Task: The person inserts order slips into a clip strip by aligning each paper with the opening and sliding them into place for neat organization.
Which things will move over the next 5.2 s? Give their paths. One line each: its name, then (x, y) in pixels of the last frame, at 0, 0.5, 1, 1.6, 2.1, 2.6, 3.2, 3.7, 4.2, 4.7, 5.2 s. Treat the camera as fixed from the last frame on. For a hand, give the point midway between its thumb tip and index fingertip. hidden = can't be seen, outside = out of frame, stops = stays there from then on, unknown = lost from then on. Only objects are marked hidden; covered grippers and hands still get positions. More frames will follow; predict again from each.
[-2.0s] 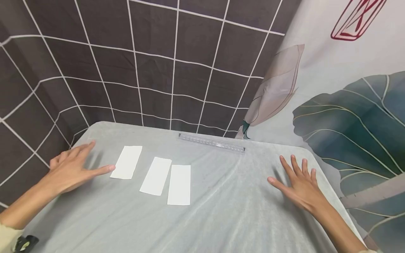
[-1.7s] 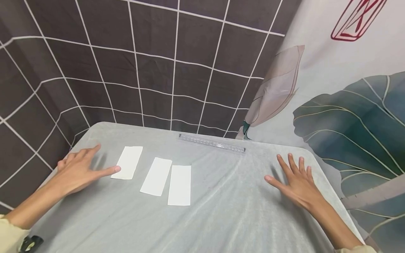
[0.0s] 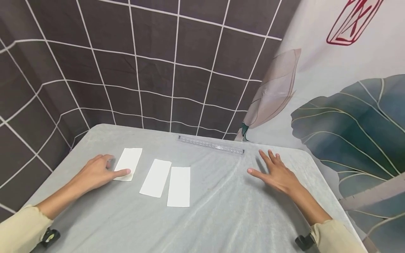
right hand: (258, 160) (254, 161) (250, 158) (248, 158) (247, 157) (245, 155) stops

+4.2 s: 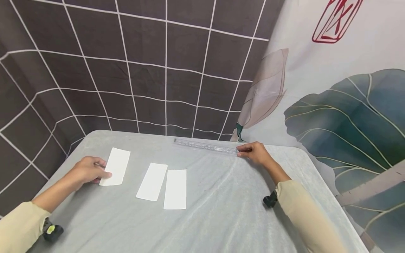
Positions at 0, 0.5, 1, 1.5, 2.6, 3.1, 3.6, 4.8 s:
white paper order slip: (116, 167) (123, 165) (127, 162) (136, 162) (147, 157) (151, 157) (157, 155) (167, 153)
left hand: (108, 171) (115, 167) (119, 163) (127, 160) (141, 156) (146, 156) (151, 153) (163, 152)

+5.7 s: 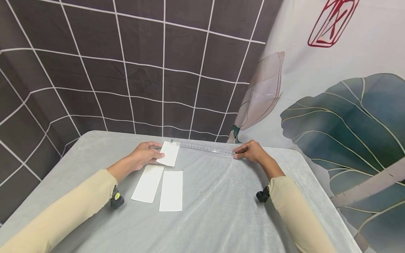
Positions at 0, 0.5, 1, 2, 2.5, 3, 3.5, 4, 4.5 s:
white paper order slip: (168, 154) (171, 154) (173, 155) (178, 155) (179, 155) (180, 155) (182, 155) stops
left hand: (164, 152) (166, 151) (168, 151) (173, 151) (175, 150) (176, 150) (178, 150) stops

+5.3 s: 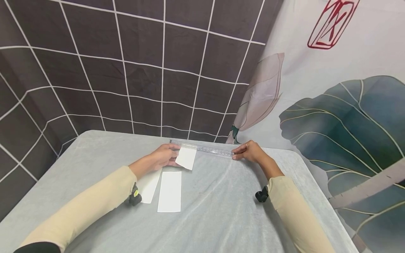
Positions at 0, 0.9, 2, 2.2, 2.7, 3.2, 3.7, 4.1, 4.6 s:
white paper order slip: (187, 157) (191, 158) (197, 159) (199, 159) (202, 161) (205, 161) (207, 162) (210, 162) (213, 162)
left hand: (181, 151) (185, 152) (192, 153) (193, 153) (196, 154) (199, 155) (202, 156) (204, 157) (208, 158)

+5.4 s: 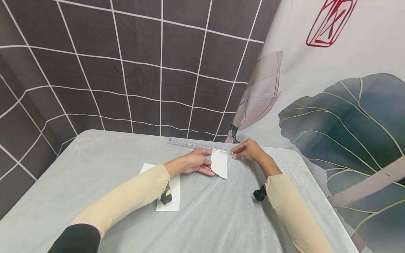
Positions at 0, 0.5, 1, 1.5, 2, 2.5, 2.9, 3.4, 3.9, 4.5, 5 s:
white paper order slip: (146, 169) (146, 169) (146, 169) (146, 169) (146, 169) (146, 169) (146, 169) (146, 169) (141, 189) (143, 184) (144, 185)
left hand: (214, 159) (217, 160) (217, 160) (213, 160) (207, 167) (199, 172) (189, 173) (172, 175) (164, 176) (149, 178) (141, 181)

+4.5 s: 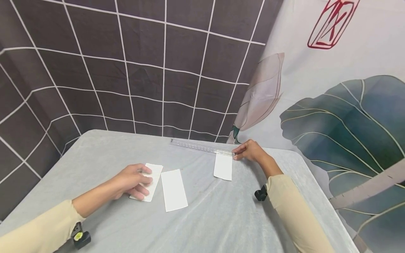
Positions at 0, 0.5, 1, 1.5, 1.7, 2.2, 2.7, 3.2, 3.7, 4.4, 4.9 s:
white paper order slip: (147, 182) (147, 183) (147, 184) (147, 181) (148, 180) (149, 175) (149, 170) (151, 165) (155, 161) (161, 156) (164, 155)
left hand: (152, 177) (144, 180) (144, 179) (144, 177) (144, 175) (145, 171) (146, 165) (147, 162) (151, 158) (156, 154) (160, 153)

